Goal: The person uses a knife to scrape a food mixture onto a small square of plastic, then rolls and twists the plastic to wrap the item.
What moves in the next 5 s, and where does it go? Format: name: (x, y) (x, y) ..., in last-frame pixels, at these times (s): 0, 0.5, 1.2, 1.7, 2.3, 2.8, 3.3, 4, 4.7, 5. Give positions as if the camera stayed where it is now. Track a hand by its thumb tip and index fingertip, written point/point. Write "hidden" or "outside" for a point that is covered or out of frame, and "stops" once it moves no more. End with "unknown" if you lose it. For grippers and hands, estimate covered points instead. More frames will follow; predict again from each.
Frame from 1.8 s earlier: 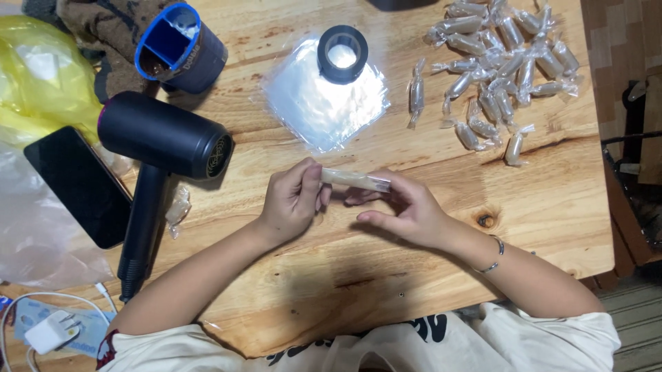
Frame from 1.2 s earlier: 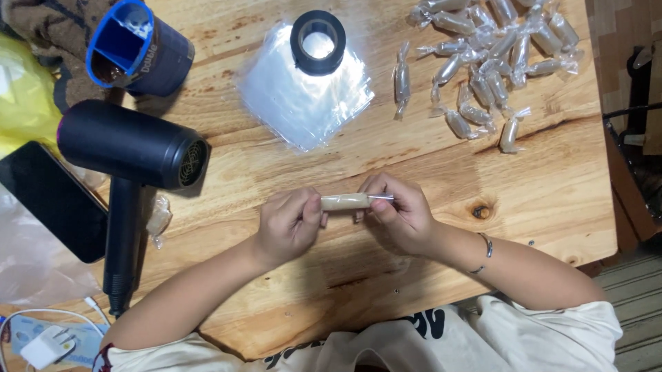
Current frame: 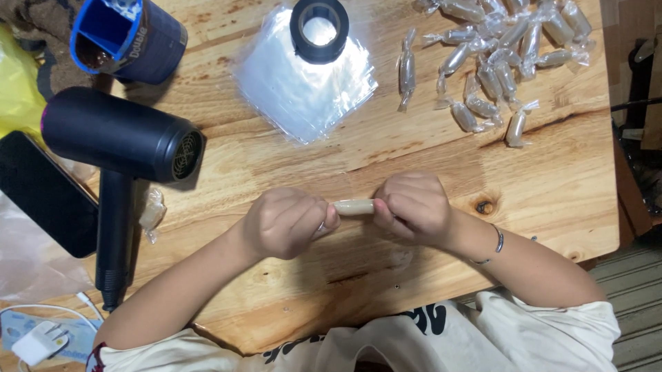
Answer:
beige candy roll in clear film: (355, 207) (355, 177) (352, 188) (349, 187) (355, 173) (354, 180) (353, 191) (358, 178) (351, 169) (349, 173)
left hand: (331, 206)/(321, 220) (331, 180)/(333, 194) (342, 189)/(330, 198) (341, 178)/(330, 190) (348, 184)/(354, 173) (339, 186)/(345, 175) (345, 194)/(354, 182) (346, 180)/(351, 163) (336, 172)/(336, 158) (340, 181)/(333, 165)
right hand: (372, 197)/(391, 223) (380, 164)/(394, 192) (361, 181)/(382, 205) (350, 190)/(367, 212) (362, 179)/(361, 199) (363, 180)/(350, 202) (350, 198)/(341, 216) (342, 198)/(347, 200) (358, 177)/(356, 159) (356, 181)/(350, 166)

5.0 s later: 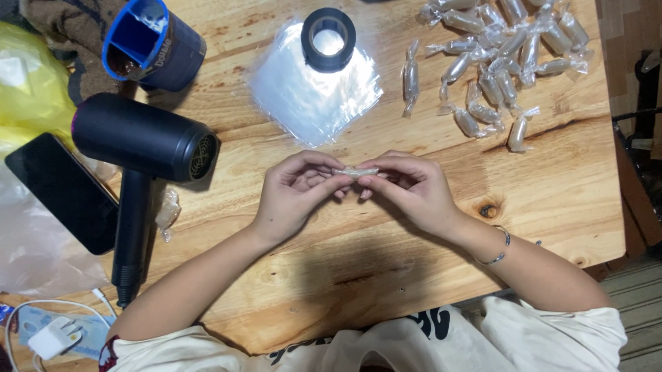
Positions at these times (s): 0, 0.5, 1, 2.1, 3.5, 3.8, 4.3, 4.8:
beige candy roll in clear film: (355, 173) (359, 175) (367, 186) (390, 147) (354, 173) (351, 173) (352, 171) (365, 183)
clear plastic wrapper square: hidden hidden hidden (320, 183) (342, 184) (341, 183) (345, 182) (353, 192)
left hand: (345, 181)/(340, 165) (356, 189)/(352, 182) (356, 201)/(358, 194) (316, 189)/(306, 186) (337, 176)/(357, 153) (343, 179)/(356, 159) (346, 177)/(353, 156) (347, 188)/(354, 168)
right hand: (361, 181)/(356, 166) (366, 177)/(358, 158) (352, 199)/(354, 178) (376, 149)/(381, 135) (366, 182)/(365, 177) (362, 191)/(359, 193) (362, 180)/(363, 164) (366, 197)/(362, 137)

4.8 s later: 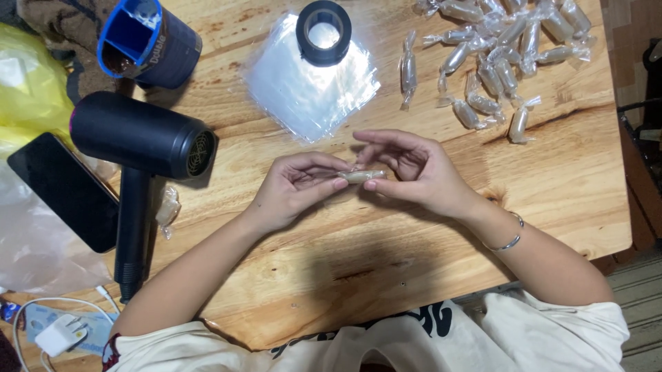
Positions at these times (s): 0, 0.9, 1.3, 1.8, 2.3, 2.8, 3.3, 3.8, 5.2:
beige candy roll in clear film: (361, 177) (364, 173) (357, 174) (358, 171) (354, 167) (354, 169) (353, 171) (354, 176) (350, 163)
left hand: (343, 182)/(351, 162) (344, 180)/(348, 162) (344, 180)/(346, 170) (343, 180)/(346, 167) (342, 178)/(345, 155) (341, 178)/(346, 166) (335, 189)/(335, 170) (343, 176)/(352, 159) (337, 167)/(346, 152)
right hand: (362, 191)/(357, 131) (365, 188)/(364, 157) (366, 181)/(366, 162) (366, 178)/(363, 150) (366, 174)/(365, 153) (368, 175)/(369, 159) (368, 177)/(373, 171) (365, 182)/(369, 182) (377, 179)/(379, 175)

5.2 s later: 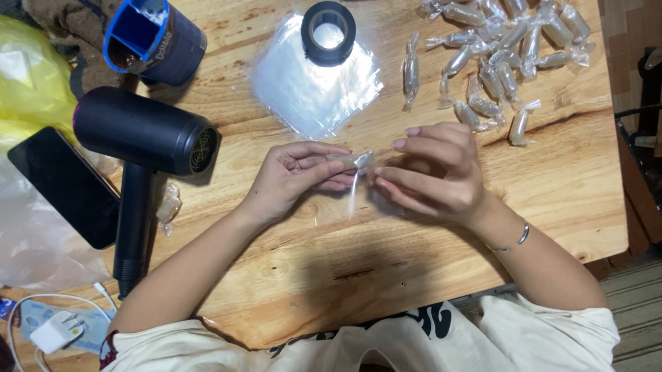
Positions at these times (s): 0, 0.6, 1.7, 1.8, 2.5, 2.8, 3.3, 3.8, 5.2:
left hand: (341, 166)/(350, 152) (347, 174)/(355, 157) (350, 179)/(358, 162) (350, 179)/(357, 161) (346, 172)/(353, 157) (345, 171)/(354, 156) (346, 170)/(353, 155) (349, 173)/(355, 156) (351, 176)/(358, 156)
right hand: (380, 179)/(382, 174) (379, 175)/(384, 155) (372, 188)/(377, 185) (373, 188)/(378, 184) (380, 184)/(384, 194) (378, 179)/(383, 189) (375, 171)/(378, 183) (369, 173)/(370, 182) (373, 178)/(367, 160)

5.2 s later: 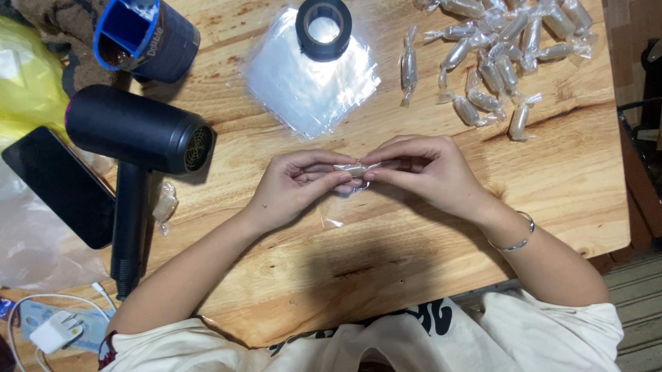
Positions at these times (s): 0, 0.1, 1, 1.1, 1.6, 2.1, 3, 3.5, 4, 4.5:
beige candy roll in clear film: (354, 170) (353, 171) (347, 173) (347, 172) (347, 169) (348, 157) (354, 164) (353, 167) (341, 167) (350, 171)
clear plastic wrapper square: (350, 188) (350, 187) (348, 178) (348, 176) (347, 171) (348, 160) (354, 165) (353, 167) (345, 167) (352, 171)
left hand: (346, 173)/(354, 153) (348, 175)/(357, 156) (350, 183)/(354, 159) (349, 182)/(355, 160) (348, 179)/(352, 159) (341, 168)/(342, 148) (346, 177)/(348, 156) (349, 179)/(351, 158) (346, 178)/(348, 159) (349, 186)/(352, 169)
right hand: (369, 176)/(363, 158) (367, 175)/(365, 158) (365, 182)/(366, 168) (365, 181)/(365, 166) (367, 175)/(362, 156) (376, 186)/(368, 139) (367, 169)/(370, 186) (362, 181)/(363, 187) (365, 182)/(357, 181) (367, 181)/(374, 161)

